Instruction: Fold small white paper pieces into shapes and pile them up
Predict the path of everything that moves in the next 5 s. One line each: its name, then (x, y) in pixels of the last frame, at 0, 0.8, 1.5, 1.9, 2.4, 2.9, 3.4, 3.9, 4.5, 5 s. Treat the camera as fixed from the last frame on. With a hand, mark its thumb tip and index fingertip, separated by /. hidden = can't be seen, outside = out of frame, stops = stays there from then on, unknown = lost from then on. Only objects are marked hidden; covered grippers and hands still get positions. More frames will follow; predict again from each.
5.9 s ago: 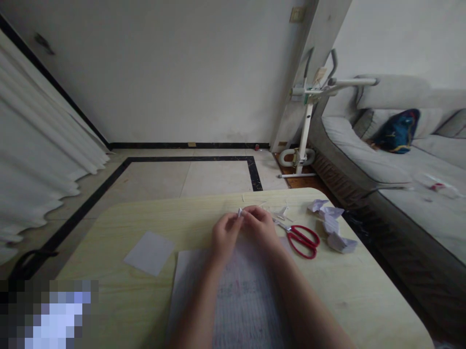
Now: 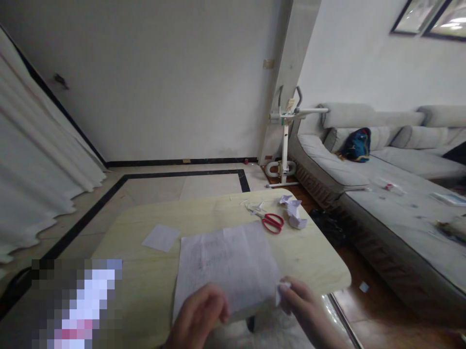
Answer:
small folded white paper: (282, 291) (230, 227) (223, 230) (224, 231) (228, 234) (226, 230) (226, 230) hidden hidden (228, 230)
right hand: (282, 287)/(288, 307) (231, 222)/(233, 235) (224, 230)/(226, 242) (227, 229)/(231, 242) (229, 230)/(234, 243) (229, 228)/(232, 240) (229, 228)/(231, 240) (228, 236)/(230, 242) (230, 234)/(230, 237) (232, 233)/(230, 230)

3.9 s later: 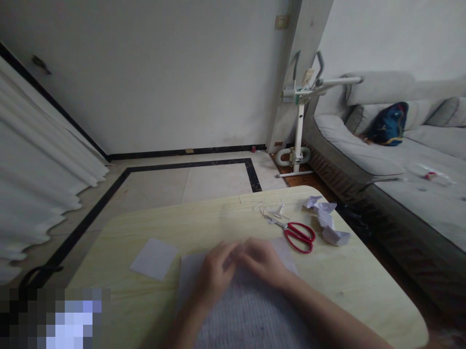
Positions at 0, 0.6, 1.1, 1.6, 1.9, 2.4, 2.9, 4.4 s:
left hand: (237, 256)/(242, 243) (242, 255)/(241, 246) (236, 249)/(238, 241) (236, 252)/(236, 242) (233, 254)/(237, 242) (234, 255)/(236, 249) (234, 253)/(239, 252) (240, 256)/(237, 267)
right hand: (239, 253)/(243, 259) (242, 251)/(242, 253) (245, 249)/(242, 244) (244, 248)/(242, 238) (241, 260)/(238, 247) (243, 257)/(242, 254) (246, 255)/(242, 255) (244, 245)/(246, 252)

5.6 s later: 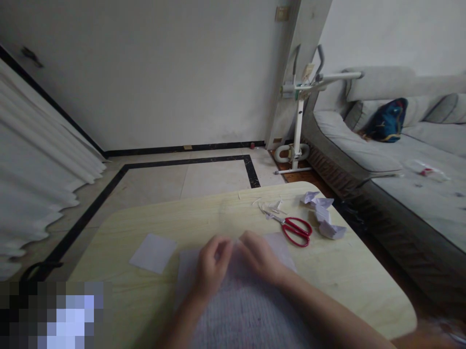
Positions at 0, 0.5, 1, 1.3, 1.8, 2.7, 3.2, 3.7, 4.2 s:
left hand: (231, 245)/(232, 245) (233, 245)/(235, 244) (235, 247)/(238, 247) (233, 245)/(236, 247) (233, 246)/(237, 247) (224, 237)/(227, 236) (224, 236)/(227, 239) (229, 241)/(230, 250) (234, 245)/(234, 253)
right hand: (239, 245)/(240, 251) (240, 246)/(243, 252) (243, 244)/(241, 249) (241, 244)/(238, 245) (241, 244)/(239, 246) (244, 239)/(244, 243) (245, 237)/(245, 241) (244, 237)/(245, 241) (238, 243)/(238, 247)

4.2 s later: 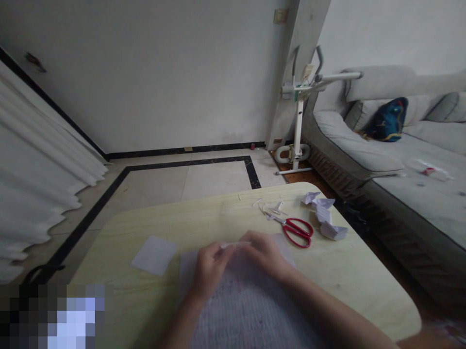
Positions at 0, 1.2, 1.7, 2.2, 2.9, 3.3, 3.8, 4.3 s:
left hand: (235, 246)/(236, 255) (229, 241)/(227, 257) (236, 248)/(240, 244) (237, 250)/(240, 256) (237, 252)/(237, 264) (234, 252)/(234, 262) (229, 248)/(228, 267) (233, 247)/(231, 261)

